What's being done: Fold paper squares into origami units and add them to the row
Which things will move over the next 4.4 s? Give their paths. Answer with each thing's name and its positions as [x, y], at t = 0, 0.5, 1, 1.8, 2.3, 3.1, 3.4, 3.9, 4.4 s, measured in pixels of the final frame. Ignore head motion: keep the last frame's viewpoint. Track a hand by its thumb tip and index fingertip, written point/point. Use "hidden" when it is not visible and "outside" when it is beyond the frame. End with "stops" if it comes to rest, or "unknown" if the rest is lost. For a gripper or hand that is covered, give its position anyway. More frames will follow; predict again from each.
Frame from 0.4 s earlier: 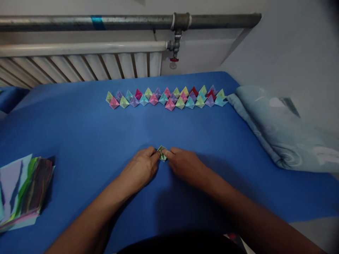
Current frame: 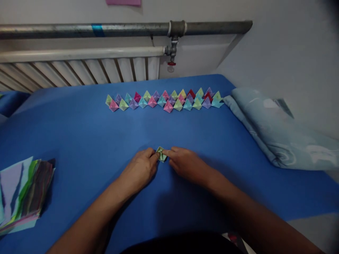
light green origami unit: [161, 154] [161, 154] [162, 154] [159, 107] stops
left hand: [157, 159]/[160, 158] [157, 160]/[161, 159] [154, 159]/[161, 156] [149, 147]/[156, 142] [150, 148]/[156, 143] stops
right hand: [171, 158]/[163, 156] [172, 158]/[164, 157] [166, 162]/[165, 166] [162, 110]/[160, 114] [169, 106]/[164, 104] [160, 111]/[159, 111] [160, 110]/[159, 112] [160, 109]/[157, 111] [160, 109]/[156, 107]

